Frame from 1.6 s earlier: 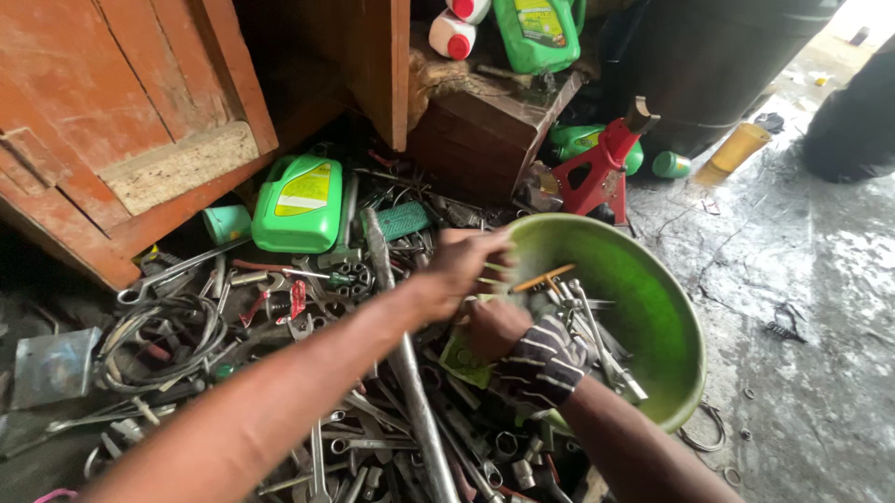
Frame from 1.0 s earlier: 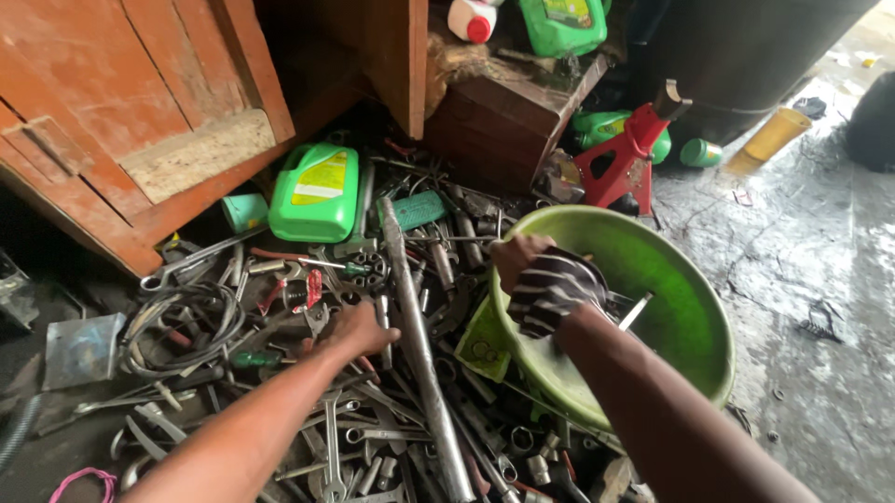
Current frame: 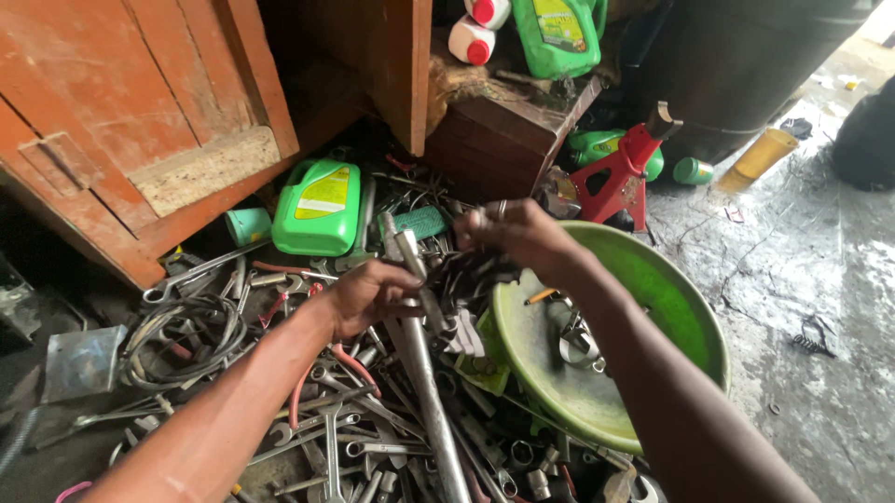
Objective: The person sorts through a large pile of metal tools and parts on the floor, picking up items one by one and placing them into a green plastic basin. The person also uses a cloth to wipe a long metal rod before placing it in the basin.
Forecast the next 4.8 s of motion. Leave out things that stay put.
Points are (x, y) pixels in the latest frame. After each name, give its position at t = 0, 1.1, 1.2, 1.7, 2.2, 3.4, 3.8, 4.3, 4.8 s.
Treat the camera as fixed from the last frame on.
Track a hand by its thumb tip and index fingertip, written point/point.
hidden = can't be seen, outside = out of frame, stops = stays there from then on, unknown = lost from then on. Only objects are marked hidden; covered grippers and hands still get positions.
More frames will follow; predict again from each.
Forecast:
black and white striped cloth: (468, 291) (482, 315) (479, 312) (475, 342) (463, 331) (430, 271) (463, 282) (457, 303) (439, 288)
short steel tube socket: (418, 277) (458, 284) (458, 288) (437, 264) (447, 259) (413, 251) (353, 268) (347, 279) (377, 270)
left hand: (424, 278)/(423, 282) (458, 297)/(454, 285) (448, 304)/(445, 272) (425, 277)/(429, 260) (425, 267)/(431, 255) (387, 212)/(397, 219) (294, 231)/(324, 240) (335, 255)/(338, 252) (367, 237)/(379, 249)
right hand: (468, 225)/(461, 229) (487, 295)/(471, 302) (487, 292)/(466, 274) (456, 270)/(448, 284) (469, 295)/(457, 290) (450, 289)/(449, 258) (499, 265)/(503, 270) (468, 263)/(453, 300) (418, 304)/(420, 309)

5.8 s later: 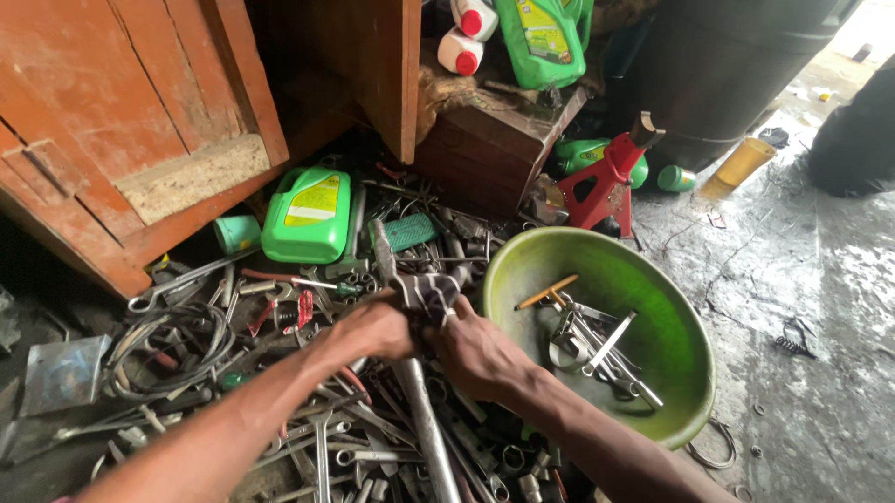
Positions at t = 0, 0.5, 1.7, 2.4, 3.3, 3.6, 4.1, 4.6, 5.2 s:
black and white striped cloth: (428, 296) (447, 355) (510, 299) (505, 301) (457, 308) (442, 325) (432, 306) (413, 361) (409, 345)
short steel tube socket: (410, 279) (430, 278) (561, 352) stops
long steel tool with curved jaw: hidden hidden hidden hidden (436, 255) (417, 248) (389, 256) (342, 247) (357, 270)
left hand: (410, 336)/(419, 318) (420, 284)/(408, 302) (411, 319)/(410, 315) (431, 350)/(430, 339) (434, 301)/(437, 284) (443, 285)/(436, 267) (422, 252)/(419, 268) (339, 213)/(347, 224) (376, 259)/(390, 287)
right hand: (452, 330)/(448, 322) (463, 326)/(468, 332) (510, 269)/(516, 280) (505, 282)/(514, 298) (472, 264)/(471, 283) (440, 321)/(438, 304) (437, 326)/(443, 336) (400, 316)/(398, 349) (414, 315)/(431, 332)

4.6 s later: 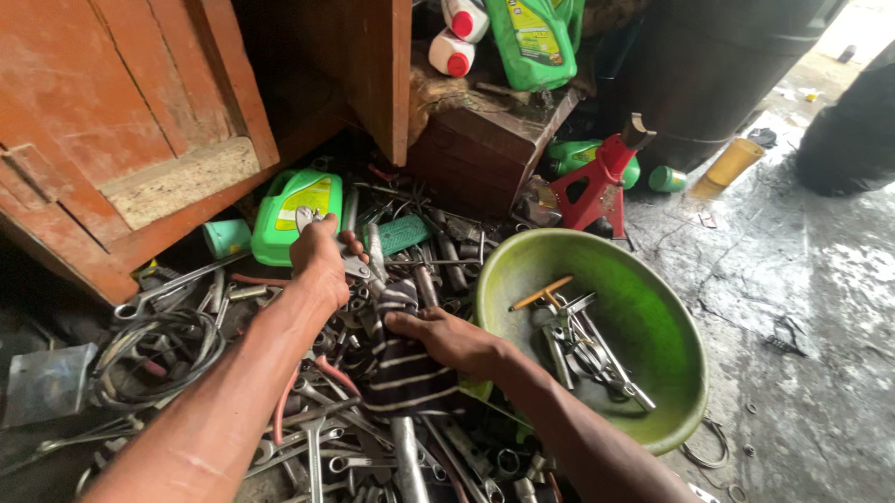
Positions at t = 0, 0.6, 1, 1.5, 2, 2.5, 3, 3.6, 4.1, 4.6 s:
black and white striped cloth: (406, 366) (401, 350) (400, 332) (453, 339) (436, 296) (479, 277) (469, 304) (512, 282) (461, 324) (452, 343)
long steel tool with curved jaw: (333, 249) (349, 273) (345, 276) (351, 290) (395, 297) (435, 309) (405, 309) (421, 324) (407, 354) (405, 358)
left hand: (330, 215)/(338, 225) (368, 262)/(382, 290) (378, 275)/(369, 286) (371, 273)/(355, 284) (376, 323)/(373, 329) (407, 329)/(398, 346) (376, 358)/(377, 362) (411, 350)/(394, 382) (409, 371)/(393, 382) (396, 375)/(393, 362)
right hand: (392, 320)/(390, 353) (407, 319)/(424, 336) (400, 344)/(399, 354) (481, 305)/(471, 318) (433, 334)/(438, 327) (508, 286)/(488, 268) (441, 327)/(432, 301) (532, 285)/(531, 301) (467, 306)/(468, 313) (463, 322)/(476, 316)

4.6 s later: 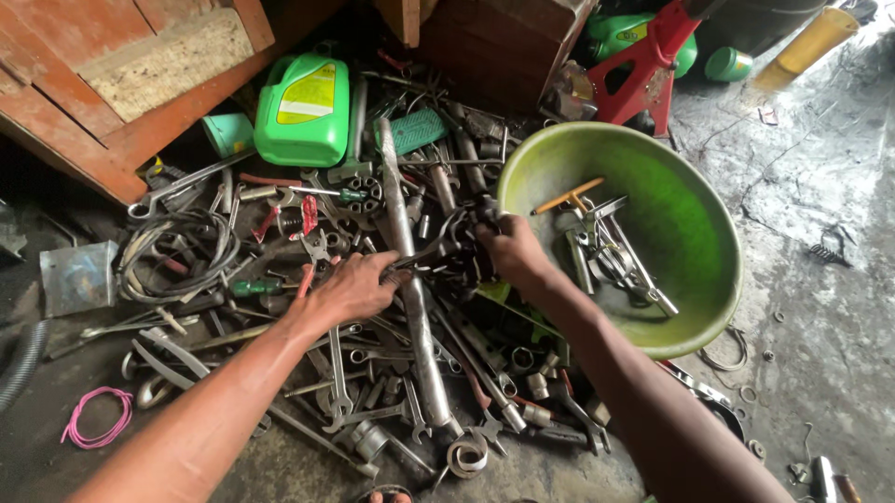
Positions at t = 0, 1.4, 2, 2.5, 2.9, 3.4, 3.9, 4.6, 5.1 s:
black and white striped cloth: (464, 245) (429, 315) (451, 265) (499, 214) (425, 250) (496, 228) (471, 240) (501, 229) (611, 172)
long steel tool with curved jaw: (414, 258) (426, 244) (430, 242) (374, 240) (400, 235) (423, 257) (409, 199) (440, 247) (464, 214)
left hand: (404, 275)/(402, 263) (403, 269)/(407, 290) (409, 264)/(410, 286) (365, 256)/(368, 279) (395, 266)/(408, 282) (405, 283)/(410, 303) (396, 213)/(399, 237) (427, 267)/(415, 291) (475, 209)/(476, 228)
right hand: (476, 221)/(491, 216) (416, 293)/(430, 291) (443, 291)/(456, 264) (523, 202)/(516, 204) (420, 257)/(416, 243) (499, 234)/(486, 228) (470, 216)/(454, 213) (501, 212)/(483, 189) (602, 180)/(619, 150)

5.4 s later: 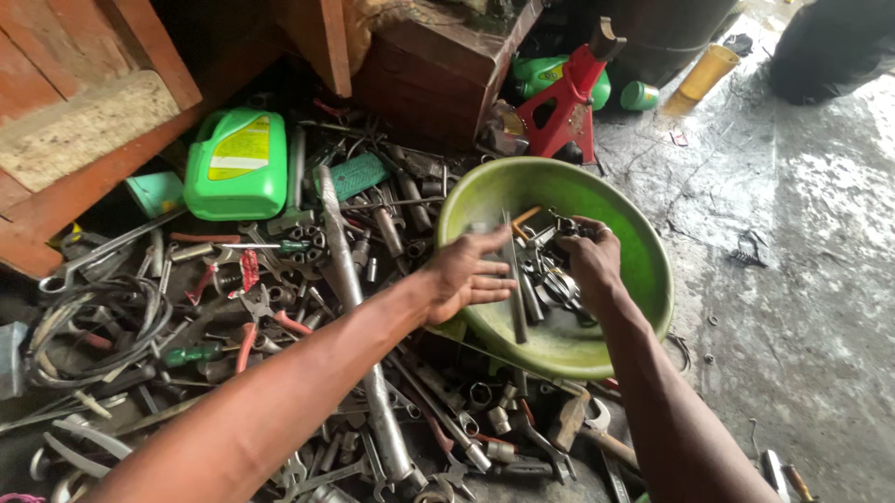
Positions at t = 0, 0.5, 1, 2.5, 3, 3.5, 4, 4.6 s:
black and white striped cloth: (562, 238) (507, 244) (515, 254) (491, 247) (395, 315) (426, 280) (427, 308) (396, 305)
long steel tool with curved jaw: (515, 279) hidden hidden hidden (547, 286) stops
long steel tubular spanner: hidden hidden (404, 347) (397, 288) (404, 279) (415, 302) (392, 275) (417, 277)
left hand: (502, 234)/(484, 238) (395, 374)/(398, 365) (378, 352)/(374, 345) (387, 327)/(396, 337) (394, 317)/(394, 322) (410, 322)/(407, 339) (387, 300)/(392, 314) (414, 329)/(420, 322)
right hand: (562, 240)/(571, 224) (498, 238)/(506, 229) (521, 235)/(513, 246) (514, 209)/(487, 224) (380, 236)/(429, 241) (453, 211)/(434, 235) (432, 266)/(413, 255) (395, 254)/(405, 284)

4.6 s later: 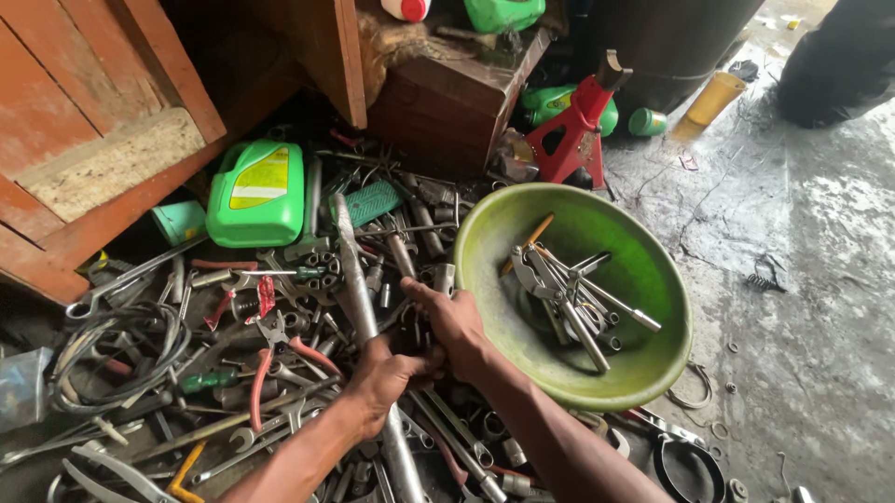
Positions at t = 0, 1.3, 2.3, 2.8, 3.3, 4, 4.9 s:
black and white striped cloth: (417, 328) (404, 310) (421, 281) (483, 273) (473, 276) (458, 293) (431, 272)
long steel tubular spanner: (438, 300) hidden (383, 273) (367, 284) (368, 277) (381, 283) (371, 305)
left hand: (436, 352)/(440, 344) (366, 311)/(371, 316) (345, 300)/(343, 298) (306, 285)/(317, 288) (333, 309)/(337, 311) (340, 307)/(342, 310) (325, 373)/(322, 356)
right hand: (416, 277)/(425, 306) (408, 339)/(390, 259) (423, 284)/(421, 269) (466, 294)/(469, 269) (481, 259)/(477, 250) (460, 255)/(465, 237) (476, 272)/(419, 280)

